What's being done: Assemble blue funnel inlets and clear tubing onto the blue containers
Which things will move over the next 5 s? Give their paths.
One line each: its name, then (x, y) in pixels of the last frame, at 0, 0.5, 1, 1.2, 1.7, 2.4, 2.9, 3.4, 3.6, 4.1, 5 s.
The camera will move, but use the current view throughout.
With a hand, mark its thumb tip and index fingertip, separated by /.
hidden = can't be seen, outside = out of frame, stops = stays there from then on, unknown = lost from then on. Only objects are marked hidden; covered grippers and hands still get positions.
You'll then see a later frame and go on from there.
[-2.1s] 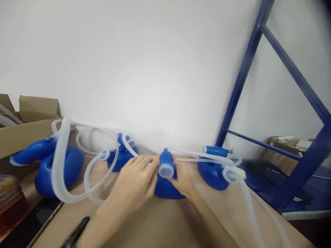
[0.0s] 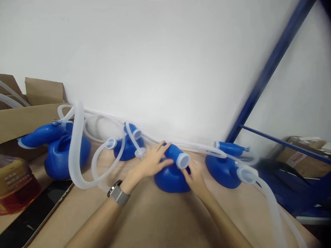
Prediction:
blue funnel inlet: (175, 154) (173, 156) (174, 158) (174, 159) (174, 159) (176, 159) (175, 160) (175, 161) (174, 160) (170, 157) (177, 172)
clear corrugated tube: (201, 147) (201, 147) (201, 147) (201, 147) (201, 147) (201, 147) (201, 147) (201, 147) (201, 147) (201, 147) (220, 154)
translucent cap with strap: (183, 161) (183, 161) (182, 168) (183, 169) (185, 171) (201, 191) stops
white plastic ring: hidden hidden hidden hidden hidden (183, 165) (181, 166) (181, 170) (178, 185) (188, 199) (188, 199)
left hand: (170, 160)/(170, 142) (166, 159)/(170, 144) (169, 164)/(179, 149) (169, 164)/(179, 149) (171, 164)/(178, 150) (175, 166)/(176, 148) (170, 165)/(176, 149) (167, 163)/(176, 151) (166, 163)/(175, 149) (169, 166)/(172, 144) (171, 180)/(180, 147)
right hand: (181, 165)/(179, 156) (177, 173)/(178, 176) (171, 169)/(172, 159) (174, 168)/(175, 165) (176, 168)/(181, 171) (195, 180)/(190, 162) (179, 174)/(182, 173) (178, 176)/(179, 184) (179, 191)/(186, 199) (184, 186)/(184, 180) (187, 146)/(179, 153)

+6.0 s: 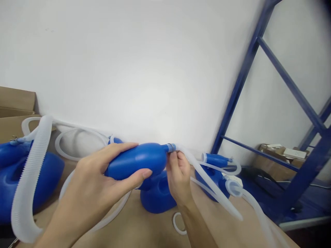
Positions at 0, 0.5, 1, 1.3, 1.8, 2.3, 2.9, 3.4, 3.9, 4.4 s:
blue plastic container: (158, 194) (158, 194) (158, 194) (158, 194) (158, 194) (158, 194) (158, 194) (166, 197) (162, 202) (164, 206)
blue funnel inlet: (138, 162) (136, 158) (138, 160) (149, 162) (161, 182) (162, 179) (143, 191) (126, 222) stops
clear corrugated tube: (212, 186) (218, 181) (221, 183) (223, 191) (245, 188) (246, 166) (239, 185) outside stops
white plastic ring: hidden (138, 182) (138, 182) (138, 182) (138, 182) (138, 182) (138, 182) (138, 182) (139, 179) (139, 189)
left hand: (149, 166)/(136, 147) (144, 157)/(133, 146) (143, 156)/(138, 152) (156, 170)/(147, 149) (161, 172)/(156, 170) (162, 179)/(161, 168) (137, 198)/(143, 172) (134, 206)/(131, 199) (147, 187)/(136, 188) (144, 191)/(129, 195)
right hand: (172, 149)/(163, 156) (167, 147)/(164, 159) (173, 147)/(173, 148) (184, 151)/(183, 141) (198, 149)/(197, 163) (202, 145)/(199, 158) (198, 148)/(200, 151) (156, 175)/(156, 166) (152, 185)/(153, 177) (153, 186)/(155, 181)

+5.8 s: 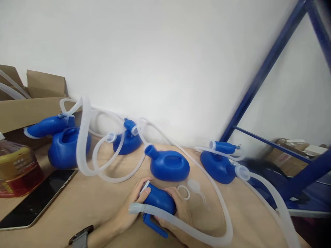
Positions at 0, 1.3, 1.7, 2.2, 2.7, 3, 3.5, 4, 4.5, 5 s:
blue funnel inlet: (158, 200) (162, 200) (162, 201) (162, 202) (162, 202) (162, 203) (163, 206) (155, 186) (150, 193) (150, 193)
white plastic ring: (183, 193) (183, 193) (183, 193) (183, 193) (183, 193) (183, 193) (183, 193) (183, 191) (170, 194) (149, 144)
white plastic ring: (145, 187) (147, 193) (144, 191) (147, 194) (146, 193) (146, 194) (149, 197) (142, 182) (136, 189) (136, 189)
left hand: (150, 188)/(152, 179) (159, 197)/(157, 181) (158, 198)/(153, 183) (158, 200)/(155, 182) (158, 199)/(152, 184) (159, 201)/(152, 186) (158, 215)/(161, 186) (150, 178)/(148, 175) (166, 200)/(172, 196) (150, 143)/(147, 148)
right hand: (156, 215)/(162, 189) (161, 225)/(163, 187) (160, 220)/(163, 187) (159, 218)/(163, 188) (159, 219)/(163, 187) (160, 219)/(163, 188) (160, 221)/(162, 192) (173, 205)/(178, 189) (177, 199)/(173, 199) (190, 168)/(193, 160)

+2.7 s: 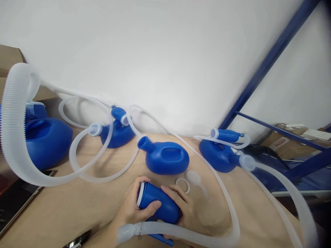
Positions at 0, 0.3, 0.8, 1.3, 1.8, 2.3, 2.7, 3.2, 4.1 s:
blue funnel inlet: (160, 204) (160, 205) (161, 210) (151, 184) (146, 194) stops
white plastic ring: (183, 186) (183, 186) (183, 186) (182, 186) (166, 194) (141, 137) (145, 146) (146, 151) (145, 151)
white plastic ring: (141, 194) (141, 196) (143, 202) (135, 182) (127, 192) stops
left hand: (155, 199)/(148, 182) (156, 201)/(148, 184) (155, 222)/(158, 185) (145, 176)/(143, 171) (165, 202)/(172, 197) (143, 136)/(140, 142) (149, 146)/(149, 139) (153, 153)/(156, 145) (156, 156)/(155, 134)
right hand: (157, 223)/(161, 187) (157, 224)/(160, 188) (158, 225)/(160, 192) (172, 201)/(177, 184) (177, 200)/(173, 200) (191, 161)/(194, 151) (178, 150)/(178, 145) stops

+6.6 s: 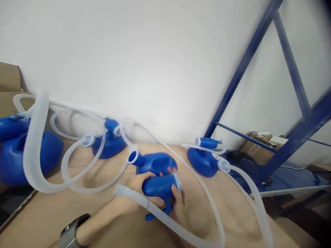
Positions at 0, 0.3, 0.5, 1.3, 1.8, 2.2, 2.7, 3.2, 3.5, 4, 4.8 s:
blue plastic container: (156, 164) (156, 164) (156, 164) (156, 164) (156, 164) (156, 164) (156, 164) (156, 164) (156, 164) (159, 175) (158, 178)
blue funnel inlet: (161, 186) (164, 188) (163, 186) (154, 170) (156, 172) (145, 174) (130, 199) (139, 208) stops
clear corrugated tube: (221, 236) (221, 236) (221, 236) (221, 236) (221, 236) (221, 236) (199, 235) (247, 224) (235, 201) (210, 214) (203, 206)
translucent cap with strap: (177, 182) (179, 181) (178, 179) (169, 163) (170, 165) (158, 168) (146, 192) (158, 209) stops
left hand: (160, 199)/(157, 177) (160, 204)/(160, 175) (161, 200)/(158, 171) (155, 181)/(148, 160) (155, 182)/(149, 160) (146, 182)/(140, 164) (126, 188)/(129, 177) (138, 153)/(141, 144) (129, 137)/(129, 129) (136, 164)/(136, 148) (142, 159)/(140, 146)
right hand: (173, 181)/(170, 169) (174, 183)/(170, 170) (174, 180)/(169, 168) (169, 185)/(166, 180) (164, 193)/(162, 179) (158, 193)/(152, 187) (175, 190)/(152, 185) (185, 164)/(180, 160) (171, 150)/(168, 148) (162, 162)/(164, 156) (166, 164)/(166, 162)

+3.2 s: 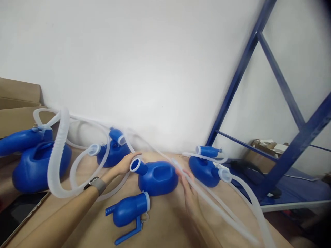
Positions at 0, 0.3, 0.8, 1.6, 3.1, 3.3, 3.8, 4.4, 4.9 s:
blue plastic container: (157, 177) (157, 177) (158, 183) (158, 186) (161, 195) (161, 194) (161, 190) (160, 191) (164, 187)
clear corrugated tube: (241, 231) (226, 207) (204, 220) (199, 213) (197, 212) (189, 203) (182, 196) (180, 198) (197, 198)
left hand: (140, 161)/(143, 153) (132, 146)/(132, 138) (138, 173)/(138, 157) (144, 167)/(142, 154) (146, 162)/(147, 153) (146, 163)/(147, 154) (149, 163)/(149, 155) (148, 163)/(148, 156) (142, 177)/(145, 158)
right hand: (185, 173)/(181, 169) (171, 159)/(168, 157) (163, 171)/(165, 164) (166, 173)/(167, 171) (149, 162)/(153, 167) (148, 163)/(153, 168) (151, 168)/(154, 167) (151, 167)/(155, 167) (158, 155)/(157, 153)

